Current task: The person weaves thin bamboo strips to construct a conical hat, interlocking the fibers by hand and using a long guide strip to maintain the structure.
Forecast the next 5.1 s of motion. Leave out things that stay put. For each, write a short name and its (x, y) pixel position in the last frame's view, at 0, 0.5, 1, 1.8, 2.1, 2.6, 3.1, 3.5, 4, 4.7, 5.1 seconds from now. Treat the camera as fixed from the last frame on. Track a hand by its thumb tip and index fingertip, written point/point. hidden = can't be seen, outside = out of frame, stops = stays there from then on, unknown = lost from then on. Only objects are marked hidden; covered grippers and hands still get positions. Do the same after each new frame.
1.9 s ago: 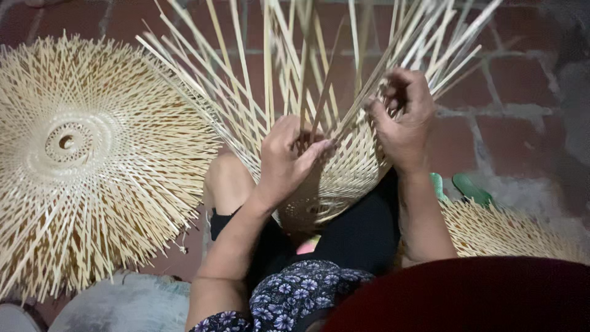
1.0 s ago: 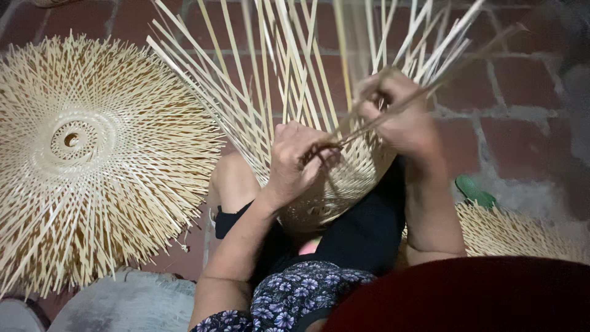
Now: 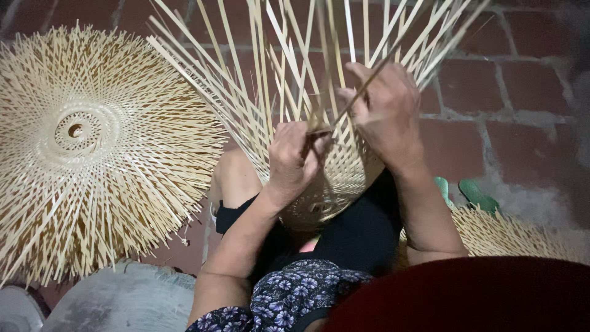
partly woven bamboo hat: (335, 148) (332, 144) (325, 142) (320, 143) (321, 143) (322, 143) (318, 143) (316, 142) (306, 140) (329, 142) (336, 146)
left hand: (329, 132)/(324, 129) (329, 144)/(325, 135) (306, 122)/(294, 106) (317, 141)/(307, 143) (315, 141)/(312, 137) (313, 139)/(303, 141) (311, 137)/(306, 140) (309, 139)/(300, 133) (267, 127)/(242, 114) (318, 121)/(309, 114) (324, 140)/(326, 119)
right hand: (340, 91)/(350, 68) (326, 115)/(329, 109) (348, 87)/(352, 68) (337, 103)/(333, 98) (317, 109)/(314, 101) (336, 102)/(331, 96) (311, 113)/(309, 104) (317, 120)/(322, 114) (323, 93)/(328, 95) (380, 95)/(385, 111) (373, 99)/(376, 87)

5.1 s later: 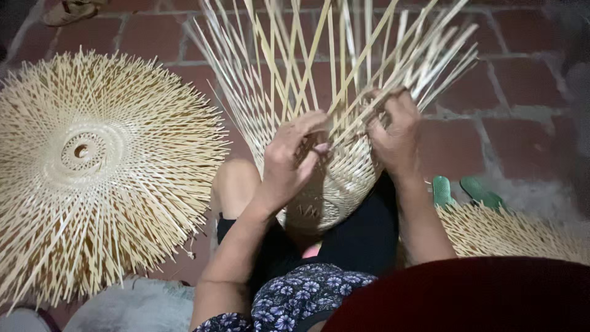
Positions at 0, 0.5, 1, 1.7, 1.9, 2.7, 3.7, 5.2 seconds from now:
partly woven bamboo hat: (330, 152) (326, 152) (327, 152) (326, 151) (325, 150) (326, 150) (322, 147) (322, 144)
left hand: (317, 147)/(317, 127) (345, 143)/(343, 126) (339, 142)/(332, 131) (331, 144)/(331, 134) (332, 147)/(334, 137) (327, 141)/(329, 130) (324, 132)/(318, 131) (312, 138)/(310, 133)
right hand: (363, 104)/(366, 92) (372, 131)/(369, 117) (396, 136)/(386, 134) (359, 112)/(361, 101) (347, 116)/(345, 102) (352, 103)/(369, 69) (349, 101)/(352, 93) (347, 97)/(343, 88)

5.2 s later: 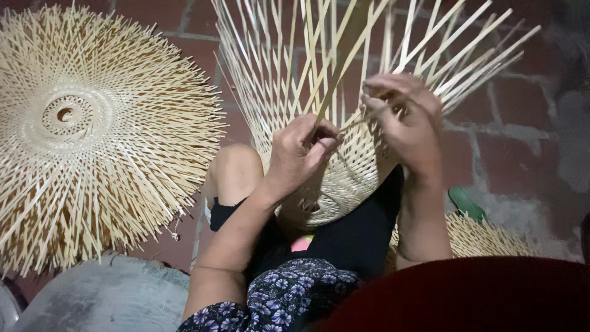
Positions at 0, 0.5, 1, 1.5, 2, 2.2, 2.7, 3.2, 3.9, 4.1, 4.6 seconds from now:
left hand: (331, 136)/(331, 130) (295, 110)/(295, 107) (326, 129)/(316, 119) (343, 152)/(334, 119) (346, 136)/(339, 128) (339, 139)/(336, 131) (334, 138)/(336, 125) (332, 142)/(329, 138) (332, 145)/(328, 134) (332, 148)/(327, 137) (328, 132)/(321, 122)
right hand: (371, 100)/(369, 90) (380, 89)/(373, 92) (390, 83)/(399, 65) (372, 84)/(383, 74) (375, 114)/(375, 107) (343, 114)/(351, 96) (375, 91)/(394, 65) (357, 114)/(363, 107) (327, 124)/(336, 105) (323, 129)/(336, 110) (368, 91)/(359, 79)

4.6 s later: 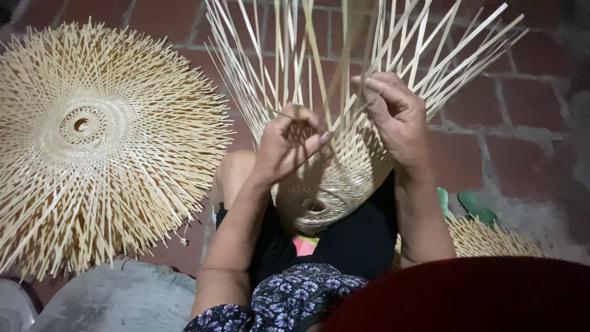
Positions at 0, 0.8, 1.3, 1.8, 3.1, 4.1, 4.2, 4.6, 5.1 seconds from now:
partly woven bamboo hat: (336, 146) (335, 143) (335, 147) (333, 147) (341, 147) (352, 136) stops
left hand: (327, 134)/(320, 125) (321, 137)/(317, 124) (327, 141)/(321, 130) (329, 134)/(322, 123) (326, 131)/(318, 122) (365, 98)/(364, 83) (365, 95)/(368, 76) (374, 103)/(371, 99) (369, 98)/(380, 64)
right hand: (363, 94)/(355, 82) (371, 77)/(374, 68) (343, 90)/(350, 82) (328, 111)/(330, 105) (427, 135)/(434, 122) (403, 101)/(401, 100) (380, 114)/(386, 109) (391, 102)/(394, 93) (397, 108)/(401, 101)

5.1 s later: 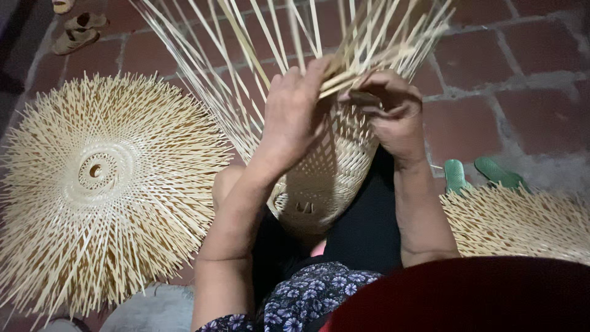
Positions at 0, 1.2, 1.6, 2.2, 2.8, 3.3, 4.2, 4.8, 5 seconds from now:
partly woven bamboo hat: (321, 138) (313, 139) (314, 139) (300, 144) (299, 144) (301, 142) (297, 146) (310, 141) (307, 143)
left hand: (329, 95)/(329, 59) (325, 96)/(309, 89) (325, 105)/(318, 88) (259, 107)/(201, 80) (289, 131)/(278, 122) (295, 132)/(290, 127) (310, 129)/(306, 122) (319, 126)/(307, 117) (309, 137)/(303, 122)
right hand: (355, 98)/(356, 91) (339, 90)/(338, 85) (347, 91)/(351, 56) (338, 100)/(339, 92) (306, 81)/(318, 72) (305, 111)/(310, 98) (328, 79)/(345, 92) (326, 89)/(330, 74) (323, 97)/(330, 88)

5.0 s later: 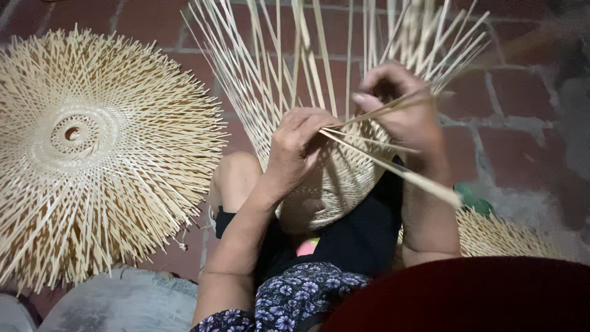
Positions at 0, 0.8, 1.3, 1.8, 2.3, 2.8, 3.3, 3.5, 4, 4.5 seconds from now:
left hand: (336, 138)/(336, 121) (320, 120)/(323, 104) (310, 123)/(291, 96) (322, 125)/(314, 119) (320, 128)/(311, 124) (322, 131)/(315, 119) (319, 127)/(318, 119) (320, 133)/(315, 126) (314, 124)/(308, 119) (316, 124)/(310, 120)
right hand: (360, 101)/(366, 95) (359, 89)/(359, 93) (355, 91)/(363, 76) (350, 101)/(347, 89) (352, 110)/(358, 104) (336, 95)/(339, 91) (326, 101)/(331, 100) (318, 108)/(330, 98) (331, 74)/(340, 55) (304, 105)/(321, 93)

